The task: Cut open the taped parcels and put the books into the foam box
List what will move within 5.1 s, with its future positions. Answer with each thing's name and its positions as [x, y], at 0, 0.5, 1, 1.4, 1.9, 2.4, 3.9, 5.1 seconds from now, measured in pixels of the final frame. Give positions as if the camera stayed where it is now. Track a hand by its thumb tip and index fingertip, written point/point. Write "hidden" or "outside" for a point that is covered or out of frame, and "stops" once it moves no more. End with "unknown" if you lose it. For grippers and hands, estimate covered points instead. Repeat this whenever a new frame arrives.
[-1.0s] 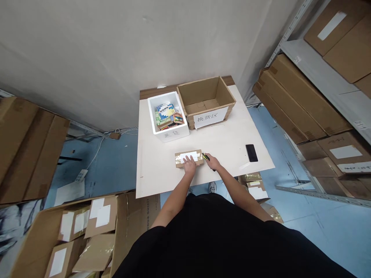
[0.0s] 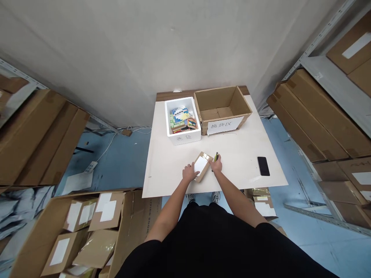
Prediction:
small taped cardboard parcel: [201, 166] [194, 164] [188, 163] [184, 160] [189, 162] [189, 162] [194, 160] [196, 163]
yellow and black utility knife: [216, 160] [205, 164] [200, 169] [191, 168] [190, 155] [191, 157] [211, 168] [215, 171]
left hand: [199, 171]/[194, 163] [191, 170]/[187, 163] [186, 171]/[186, 168] [179, 166]/[175, 161] [190, 172]/[187, 155] [191, 173]/[188, 155] [198, 169]/[190, 156] [196, 167]/[195, 161]
right hand: [208, 160]/[217, 155] [203, 160]/[203, 162] [198, 162]/[200, 166] [188, 164]/[189, 165] [187, 155]/[188, 153] [187, 155]/[190, 155] [206, 166]/[211, 166] [212, 165]/[212, 168]

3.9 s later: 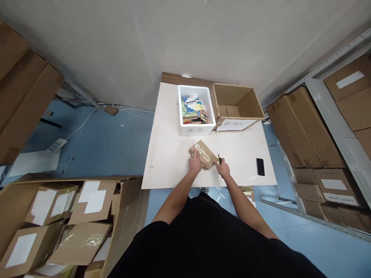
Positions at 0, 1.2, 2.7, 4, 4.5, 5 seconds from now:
small taped cardboard parcel: [203, 154] [205, 157] [210, 157] [200, 155] stops
yellow and black utility knife: [220, 164] [222, 167] [219, 146] [220, 164] [218, 164] [221, 169]
left hand: [207, 163]/[199, 150] [205, 162]/[203, 155] [203, 164]/[206, 159] [203, 163]/[203, 154] stops
right hand: [216, 162]/[219, 162] [221, 162]/[221, 164] [213, 147]/[219, 146] [217, 158]/[218, 161] [217, 159]/[218, 162] [217, 165]/[219, 166]

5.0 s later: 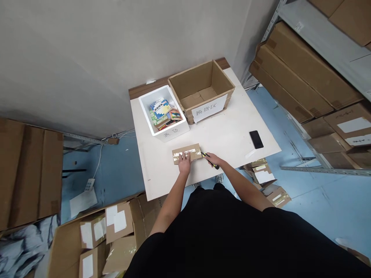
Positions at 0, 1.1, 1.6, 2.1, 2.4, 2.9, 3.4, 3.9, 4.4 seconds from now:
small taped cardboard parcel: [187, 154] [181, 160] [182, 160] [182, 161] [185, 160] [183, 164] [181, 161] [180, 164] [174, 159]
yellow and black utility knife: [210, 160] [222, 152] stops
translucent white wrapping sheet: hidden hidden hidden [153, 176] [153, 176] [153, 176] [153, 176] [153, 176] [150, 168]
left hand: [192, 160]/[189, 152] [183, 164]/[173, 164] [175, 162]/[176, 164] [171, 166]/[165, 161] [176, 167]/[179, 163] [186, 183]/[182, 170] [180, 178]/[184, 177] [179, 180]/[182, 181] [175, 177]/[178, 169]
right hand: [203, 158]/[206, 158] [184, 154]/[189, 150] [182, 151]/[185, 148] [186, 159]/[185, 153] [189, 156]/[196, 147] [188, 158]/[185, 154] [177, 149]/[177, 140] [174, 146]/[175, 140] [168, 167]/[162, 161]

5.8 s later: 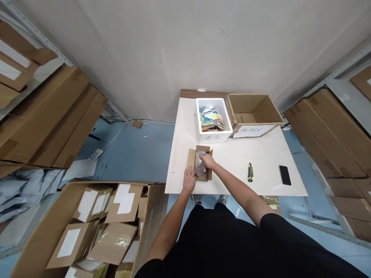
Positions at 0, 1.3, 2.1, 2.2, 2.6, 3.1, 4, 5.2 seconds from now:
small taped cardboard parcel: [201, 163] [185, 160] stops
small orange book: hidden [220, 164] [219, 165] [219, 165] [221, 165] [228, 154] [232, 138] [225, 133]
translucent white wrapping sheet: [201, 163] [222, 165] [239, 165] [240, 163] [240, 163] [240, 163] hidden hidden
left hand: [194, 178]/[198, 178] [223, 171]/[219, 166] [224, 165]/[220, 161] [223, 165]/[219, 162] [224, 167]/[223, 165] [231, 159]/[228, 152] [244, 146]/[238, 135] [232, 139]/[225, 132]
right hand: [204, 161]/[200, 160] [232, 171]/[235, 159] [261, 169]/[268, 166] [256, 169]/[260, 162] [232, 177]/[227, 166] [245, 157]/[243, 150] [253, 151]/[248, 140] [247, 140]/[245, 132]

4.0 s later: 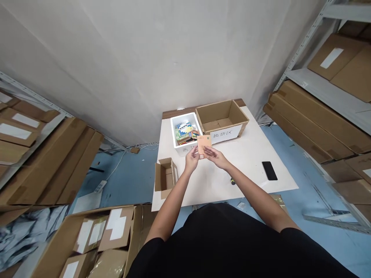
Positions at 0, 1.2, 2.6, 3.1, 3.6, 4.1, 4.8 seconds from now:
small taped cardboard parcel: [166, 175] [166, 175] [166, 175] [166, 175] [170, 181] [173, 175] [207, 163]
small orange book: [205, 146] [198, 144] [184, 142] [184, 142] hidden hidden hidden
translucent white wrapping sheet: hidden hidden [222, 169] [213, 171] [163, 164] [170, 179] [205, 164]
left hand: [202, 153]/[198, 144] [190, 149]/[188, 143] [215, 176]/[212, 171] [214, 180]/[214, 170] [167, 191]/[165, 180] [172, 193]/[171, 186] [201, 180]/[202, 179]
right hand: [207, 156]/[204, 147] [203, 148]/[203, 140] [223, 178]/[223, 170] [213, 173]/[213, 172] [165, 170]/[164, 169] [171, 189]/[170, 181] [210, 183]/[213, 172]

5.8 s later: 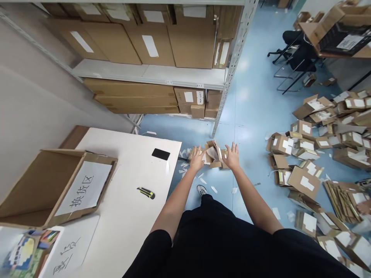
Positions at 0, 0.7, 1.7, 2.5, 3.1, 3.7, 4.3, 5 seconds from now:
left hand: [203, 161]/[206, 152] [137, 196]/[129, 188] [148, 173]/[143, 168] [148, 172]/[143, 166] [137, 183]/[130, 179] outside outside outside
right hand: [223, 157]/[226, 146] [156, 184]/[149, 174] [165, 159]/[162, 152] [162, 153]/[161, 145] [149, 163]/[142, 157] outside outside outside

